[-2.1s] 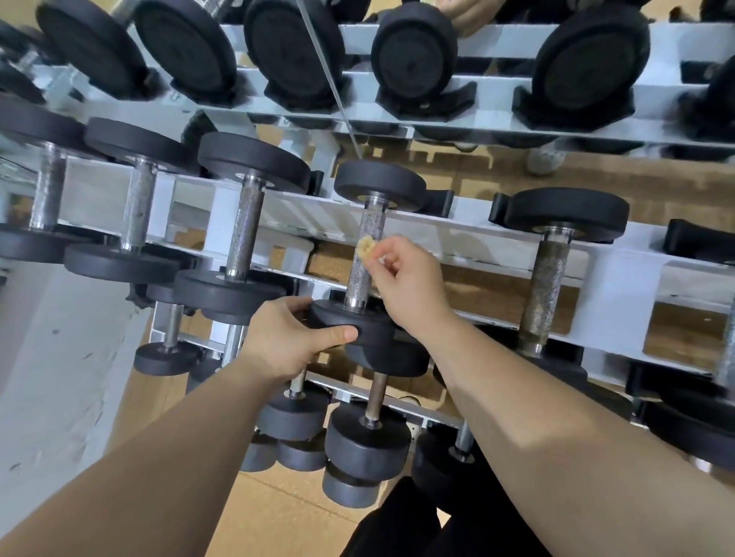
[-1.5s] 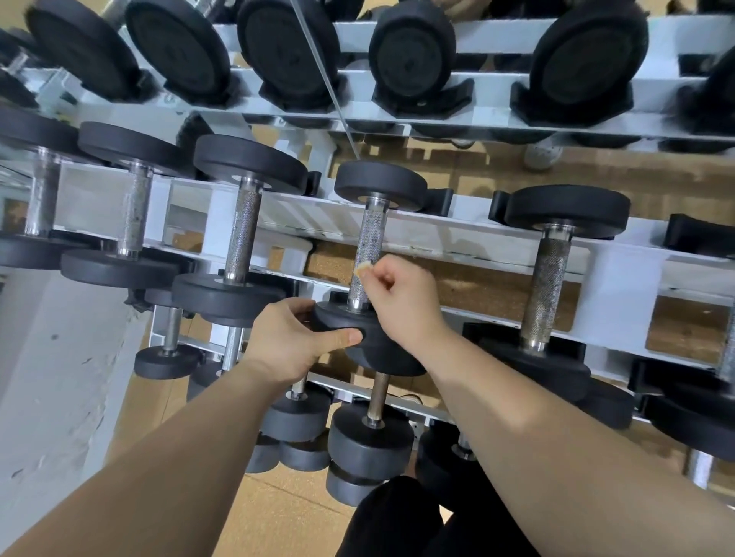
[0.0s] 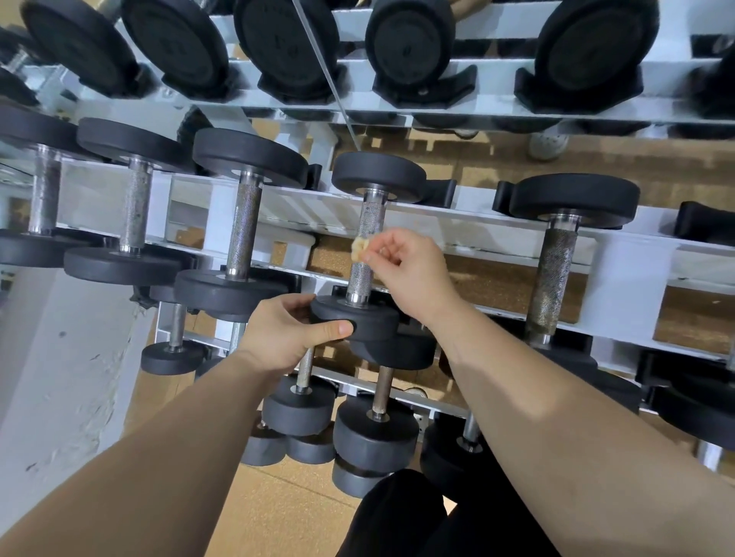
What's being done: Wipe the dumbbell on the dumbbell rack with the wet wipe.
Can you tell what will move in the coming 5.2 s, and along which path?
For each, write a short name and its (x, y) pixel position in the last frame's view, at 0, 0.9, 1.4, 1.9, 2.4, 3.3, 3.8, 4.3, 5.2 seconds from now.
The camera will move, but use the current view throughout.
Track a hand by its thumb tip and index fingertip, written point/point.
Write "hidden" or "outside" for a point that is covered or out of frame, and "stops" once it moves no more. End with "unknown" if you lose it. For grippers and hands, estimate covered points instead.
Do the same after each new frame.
small yellowish wet wipe: (359, 248) (370, 220) (378, 228) (377, 221) (401, 305) (251, 351) (178, 328) (229, 240) (221, 206)
left hand: (352, 333)/(334, 308) (391, 333)/(338, 311) (416, 334)/(345, 311) (409, 332)/(342, 305) (383, 329)/(328, 307) (191, 406)/(173, 373) (88, 352)/(100, 321) (182, 228)/(204, 245) (184, 244)/(204, 235)
right hand: (365, 256)/(369, 256) (376, 222)/(374, 219) (381, 225)/(381, 225) (393, 219)/(395, 223) (411, 302)/(406, 298) (235, 353)/(253, 347) (178, 335)/(187, 326) (240, 237)/(232, 232) (225, 209)/(226, 207)

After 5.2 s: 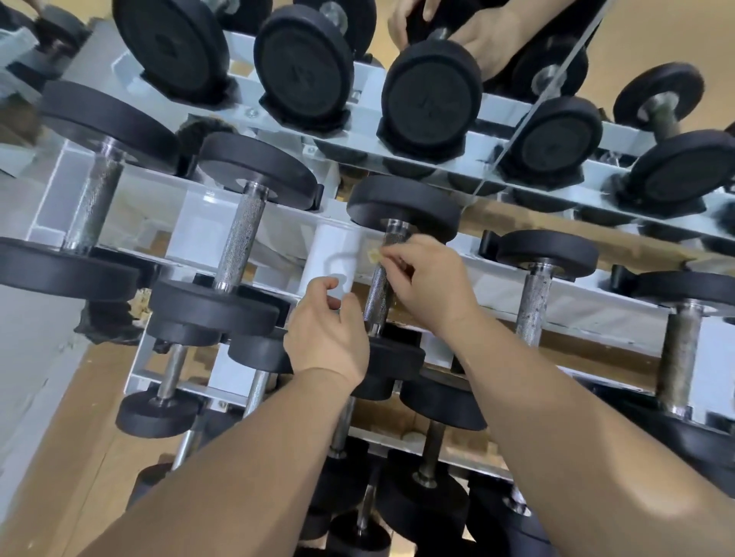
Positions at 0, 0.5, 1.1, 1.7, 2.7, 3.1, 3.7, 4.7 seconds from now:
small yellowish wet wipe: (374, 255) (371, 271) (364, 306) (377, 256) (400, 242) (387, 299) (392, 260) (372, 258)
left hand: (341, 294)/(341, 283) (343, 295)/(349, 293) (338, 293)/(346, 286) (338, 294)/(345, 288) (333, 294)/(339, 295) (358, 286)/(319, 292) (334, 289)/(338, 304) (360, 304)/(334, 303)
right hand: (383, 260)/(376, 256) (381, 276)/(375, 270) (379, 311)/(373, 305) (389, 261)/(386, 257) (403, 241)/(405, 251) (391, 297)/(395, 300) (393, 262)/(394, 266) (379, 262)/(376, 256)

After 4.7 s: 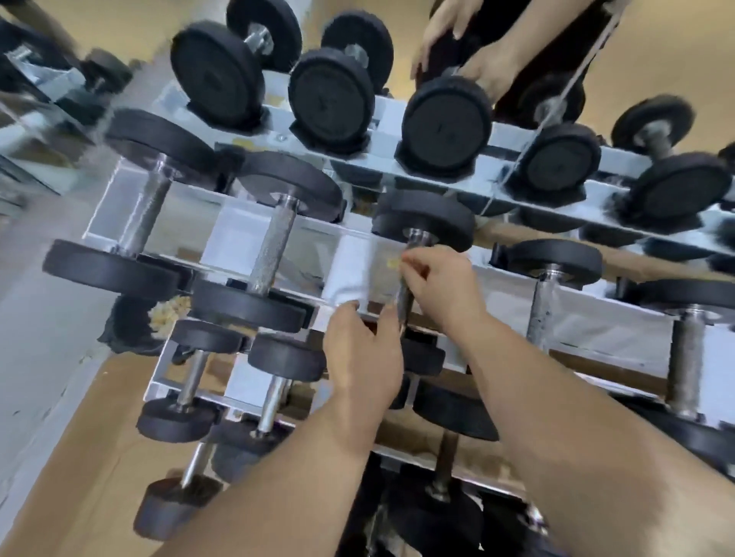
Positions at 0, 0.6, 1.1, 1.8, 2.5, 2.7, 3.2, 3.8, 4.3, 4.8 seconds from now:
small yellowish wet wipe: (394, 263) (403, 259) (396, 271) (388, 302) (388, 293) (391, 286) (395, 277) (423, 245) (355, 299) (268, 295)
left hand: (384, 302)/(358, 303) (410, 345)/(358, 312) (403, 347)/(356, 312) (402, 347)/(355, 312) (386, 332)/(361, 325) (392, 301)/(354, 304) (369, 307)/(353, 301) (369, 309)/(359, 301) (342, 351)/(320, 330) (194, 301)/(188, 283)
right hand: (400, 266)/(397, 261) (410, 259)/(404, 259) (404, 273)/(405, 280) (399, 298)/(397, 303) (403, 293)/(394, 286) (405, 290)/(399, 283) (407, 283)/(401, 277) (427, 253)/(423, 280) (368, 303)/(366, 315) (273, 297)/(283, 312)

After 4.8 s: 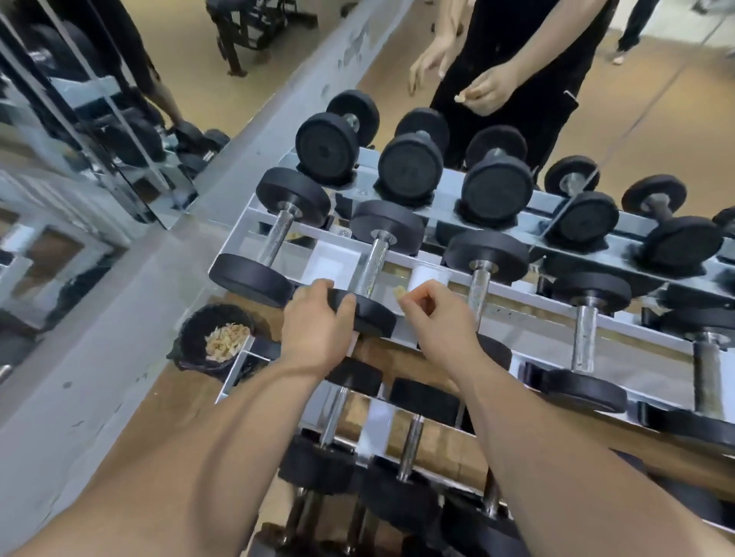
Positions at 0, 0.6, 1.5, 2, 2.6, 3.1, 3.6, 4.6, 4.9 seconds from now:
small yellowish wet wipe: (400, 293) (372, 255) (358, 267) (362, 255) (371, 242) (364, 254) (361, 267) (359, 270) (372, 244)
left hand: (348, 295)/(332, 286) (343, 274)/(336, 277) (343, 280)/(340, 279) (344, 280)/(343, 279) (344, 281)/(342, 280) (343, 281)/(343, 281) (344, 281)/(344, 281) (351, 278)/(336, 274) (366, 297)/(335, 289)
right hand: (404, 294)/(409, 305) (373, 258)/(367, 256) (363, 273)/(359, 270) (367, 257)/(362, 256) (373, 244)/(370, 241) (365, 259)/(363, 256) (364, 271)/(361, 269) (364, 272)/(358, 271) (378, 242)/(373, 240)

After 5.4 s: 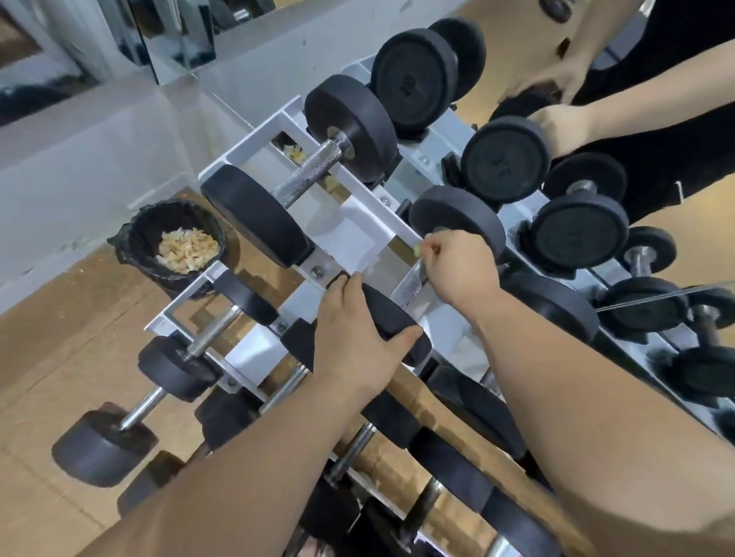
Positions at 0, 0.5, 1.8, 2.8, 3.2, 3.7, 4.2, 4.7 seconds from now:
small yellowish wet wipe: (420, 248) (393, 281) (431, 235) (407, 274) (415, 263) (408, 258) (381, 285) (353, 345)
left hand: (418, 321)/(356, 263) (417, 321)/(355, 265) (369, 251)/(356, 250) (374, 249)/(374, 274) (376, 251)/(371, 274) (373, 256)/(374, 265) (373, 257)/(370, 265) (347, 322)/(358, 336)
right hand: (433, 253)/(424, 264) (405, 278)/(399, 288) (440, 243)/(434, 241) (417, 277)/(412, 278) (412, 266)/(408, 281) (414, 263)/(408, 271) (393, 283)/(384, 288) (346, 341)/(347, 320)

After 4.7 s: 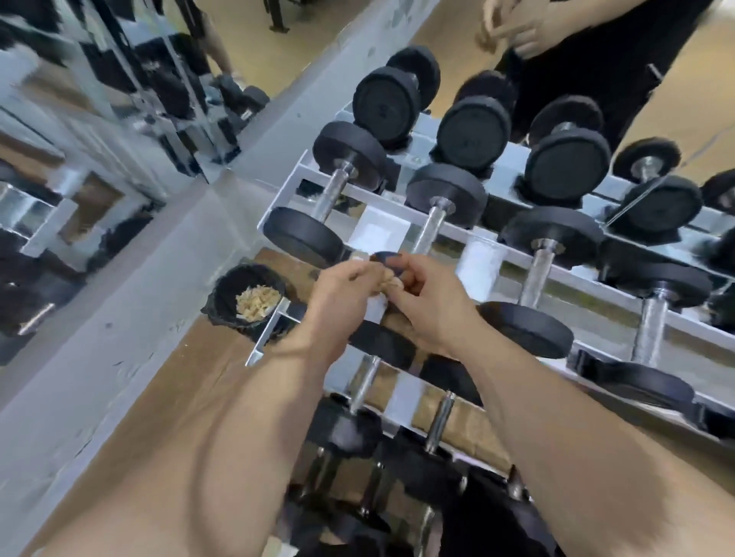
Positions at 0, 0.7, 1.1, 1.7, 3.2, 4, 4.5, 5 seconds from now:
small yellowish wet wipe: (390, 283) (293, 452) (267, 417) (162, 280) (329, 180) (317, 180) (325, 177) (319, 168)
left hand: (381, 267)/(391, 276) (284, 476)/(279, 460) (242, 414)/(247, 414) (172, 279)/(173, 283) (296, 208)/(296, 213) (290, 194)/(302, 213) (295, 203)/(303, 213) (292, 203)/(301, 210)
right hand: (384, 281)/(381, 268) (309, 425)/(298, 427) (287, 410)/(287, 400) (159, 278)/(151, 278) (336, 180)/(332, 172) (320, 176)/(320, 181) (331, 175)/(326, 173) (324, 172)/(320, 167)

